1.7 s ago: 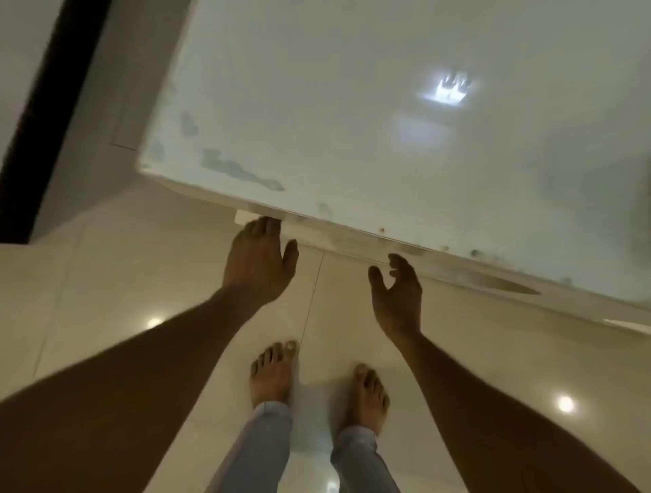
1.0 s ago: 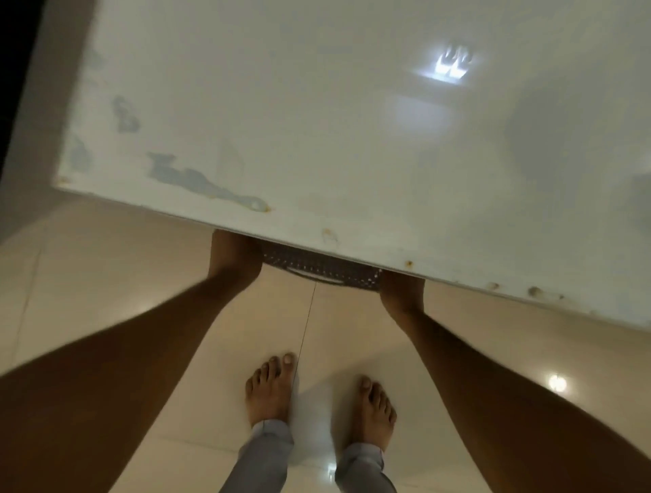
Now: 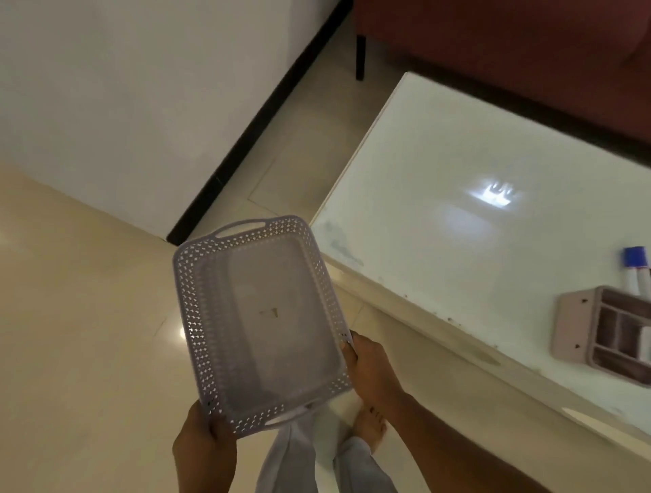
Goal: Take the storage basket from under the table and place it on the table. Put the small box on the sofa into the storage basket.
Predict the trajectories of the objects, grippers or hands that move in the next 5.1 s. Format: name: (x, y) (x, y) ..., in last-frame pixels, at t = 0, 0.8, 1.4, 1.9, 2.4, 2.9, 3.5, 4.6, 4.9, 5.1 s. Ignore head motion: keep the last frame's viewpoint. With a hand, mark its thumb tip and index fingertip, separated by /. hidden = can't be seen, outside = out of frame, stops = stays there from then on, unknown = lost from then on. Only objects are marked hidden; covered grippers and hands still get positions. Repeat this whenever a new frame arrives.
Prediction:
grey perforated storage basket: (264, 323) (460, 182) (452, 194) stops
left hand: (221, 416)/(218, 402) (382, 202)/(390, 201) (384, 206)/(386, 203) (381, 231)/(375, 203) (292, 46)/(311, 26) outside outside outside outside outside
right hand: (343, 339)/(340, 348) (512, 243)/(498, 252) (500, 249)/(492, 254) (485, 285)/(511, 285) (443, 117)/(485, 115) outside outside outside outside outside

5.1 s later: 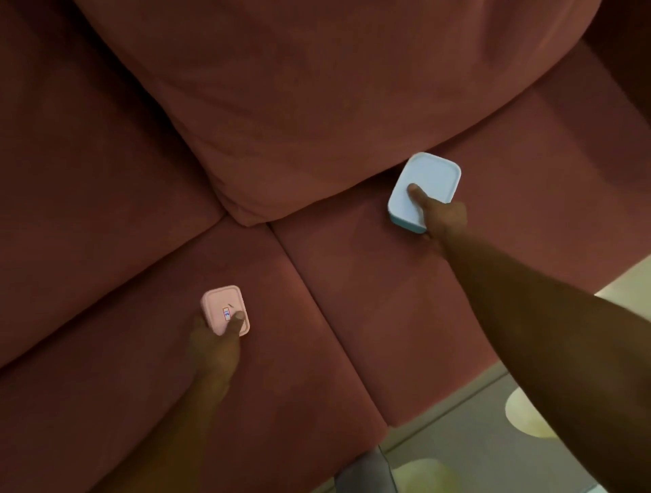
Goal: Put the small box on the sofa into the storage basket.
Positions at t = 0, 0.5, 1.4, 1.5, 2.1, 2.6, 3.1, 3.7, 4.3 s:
small pink box: (225, 310) (307, 310) outside outside outside outside outside outside outside
teal box with pale blue lid: (424, 192) (388, 281) outside outside outside outside outside outside outside
left hand: (240, 313)/(223, 318) (322, 322)/(315, 315) outside outside outside outside outside outside outside
right hand: (411, 184)/(430, 201) (378, 289)/(382, 275) outside outside outside outside outside outside outside

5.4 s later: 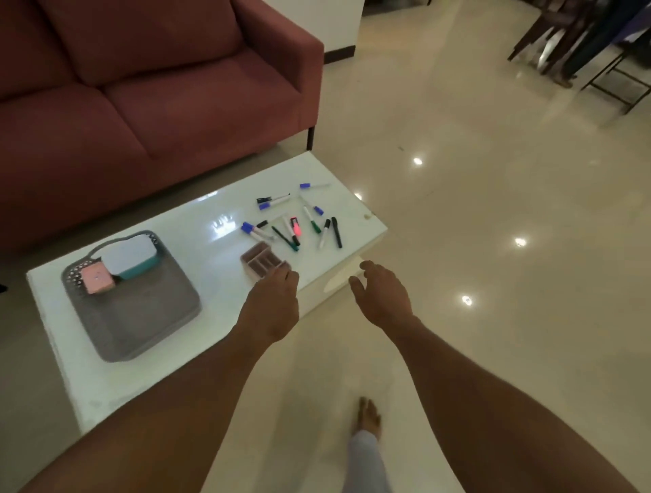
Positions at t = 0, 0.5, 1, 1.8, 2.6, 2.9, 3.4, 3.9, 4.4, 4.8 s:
square slate-blue box: hidden (349, 215) (349, 215) (347, 209) (373, 192) (382, 167) (362, 203) (263, 257) (140, 293) (121, 301)
left hand: (287, 293)/(293, 279) (405, 198)/(403, 186) (404, 158)/(397, 153) (347, 205)/(340, 209) (368, 190)/(366, 194) (377, 163)/(371, 167) (356, 204)/(345, 208) (250, 266)/(247, 265) (111, 305)/(116, 301) (116, 310)/(94, 307)
right hand: (354, 275)/(362, 263) (440, 188)/(440, 185) (425, 149)/(422, 146) (358, 207)/(357, 206) (377, 184)/(375, 185) (388, 160)/(385, 161) (371, 194)/(365, 192) (269, 245)/(265, 241) (152, 284)/(149, 276) (136, 297)/(119, 294)

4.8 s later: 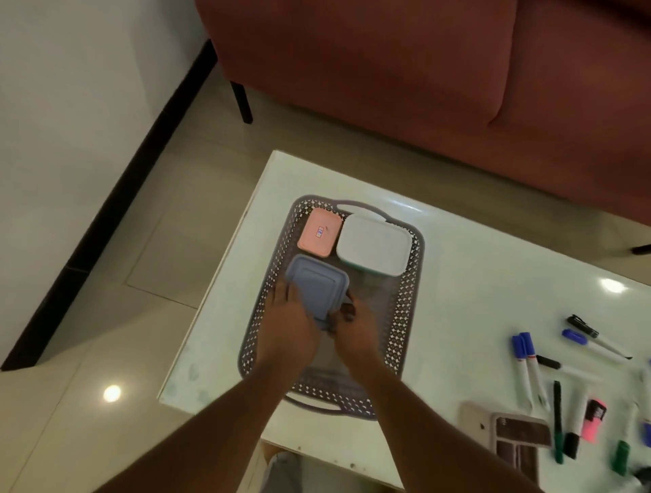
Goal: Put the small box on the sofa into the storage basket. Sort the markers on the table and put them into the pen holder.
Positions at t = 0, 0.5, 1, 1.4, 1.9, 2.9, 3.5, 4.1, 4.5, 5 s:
square slate-blue box: (316, 290) (306, 281) stops
dusty-pink pen holder: (507, 443) (507, 443) (507, 443) (507, 443) (507, 443) (507, 443) (507, 443) (507, 443) (508, 464) (510, 409)
white marker with black cap: (625, 484) (625, 484) (625, 484) (625, 484) (625, 484) (633, 489) (597, 429) (513, 428) (520, 429) (511, 397)
all-black marker: outside outside outside outside outside outside outside (566, 434) (545, 433) (539, 376)
left hand: (304, 311)/(290, 275) (305, 321)/(289, 280) (342, 376)/(348, 340) (530, 443)/(546, 415) (624, 474)/(615, 461) outside/(605, 479) (611, 465)/(602, 445) (518, 437)/(522, 426) (507, 438)/(515, 418) (525, 396)/(530, 369)
right hand: (334, 309)/(324, 291) (324, 294)/(330, 277) (354, 328)/(363, 310) (554, 417)/(549, 387) outside outside (650, 443)/(632, 437) (552, 427)/(552, 411) (535, 435)/(537, 409) (539, 386)/(526, 369)

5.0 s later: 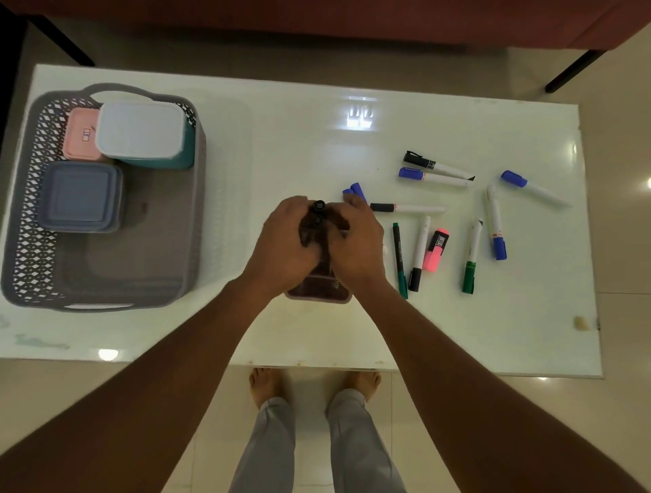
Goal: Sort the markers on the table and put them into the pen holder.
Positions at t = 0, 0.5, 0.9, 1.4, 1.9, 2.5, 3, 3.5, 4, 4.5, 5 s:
white marker with black cap: (302, 242) (290, 215) (290, 219) (287, 219) (287, 219) (287, 219) (287, 219) (287, 219) (283, 210) (277, 217) (277, 217)
all-black marker: (318, 210) (301, 203) (298, 209) (292, 209) (292, 209) (292, 209) (292, 209) (292, 209) (295, 202) (293, 207) (293, 207)
white marker with blue cap: (348, 194) (348, 194) (348, 194) (348, 194) (348, 207) (318, 167) (305, 188) (294, 207) (306, 197) stops
white marker with blue cap: (358, 192) (358, 192) (358, 192) (358, 192) (358, 205) (336, 159) (331, 197) (316, 202) (319, 196) (313, 203) (313, 203)
left hand: (315, 236)/(319, 209) (295, 221)/(296, 200) (300, 227)/(292, 200) (380, 252)/(370, 224) (377, 221)/(357, 219) (333, 179)/(323, 159) (312, 201)/(314, 178) (284, 233)/(249, 189) (292, 211)/(292, 196) (299, 229)/(270, 189) (422, 273)/(419, 252)
right hand: (335, 223)/(322, 211) (314, 210)/(301, 205) (326, 217)/(316, 199) (400, 261)/(396, 245) (372, 240)/(375, 233) (334, 182)/(330, 174) (326, 203)/(324, 192) (324, 208)/(314, 191) (314, 208)/(305, 192) (331, 224)/(326, 192) (420, 263)/(420, 271)

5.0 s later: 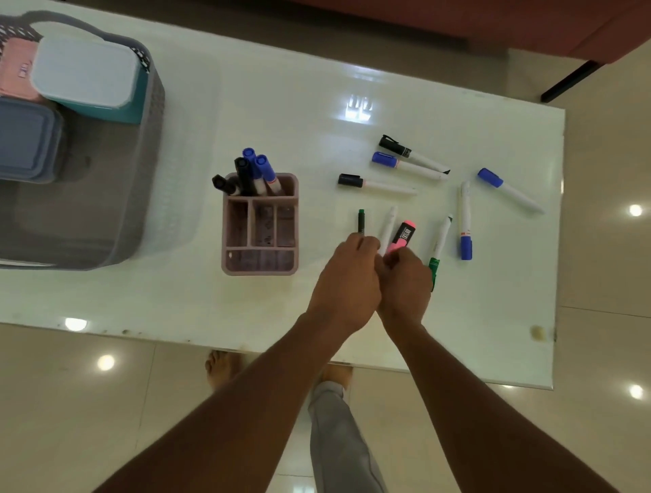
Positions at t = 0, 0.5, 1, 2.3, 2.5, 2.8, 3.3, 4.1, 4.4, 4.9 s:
white marker with blue cap: (254, 170) (254, 170) (254, 170) (272, 164) stops
white marker with black cap: (387, 233) (379, 239) (309, 150) (286, 170) stops
white marker with blue cap: (466, 221) (466, 221) (466, 221) (466, 221) (466, 221) (466, 221) (466, 221) (504, 183) (508, 152) (437, 158)
white marker with blue cap: (409, 167) (409, 167) (409, 167) (409, 167) (409, 167) (409, 167) (409, 167) (409, 167) (408, 169) (409, 152)
left hand: (378, 263)/(379, 241) (371, 273)/(380, 234) (280, 174)/(270, 150) (250, 183)/(247, 160) (250, 191)/(241, 152) (245, 206)/(204, 165) (396, 251)/(398, 236) (413, 152)/(402, 156) (430, 158)/(425, 158) (435, 157)/(419, 160)
right hand: (381, 253)/(380, 263) (373, 256)/(383, 271) (321, 139)/(322, 122) (273, 172)/(278, 173) (272, 178)/(283, 162) (285, 203)/(311, 174) (415, 248)/(421, 231) (513, 191)/(514, 191) (524, 123)/(521, 118) (426, 152)/(426, 155)

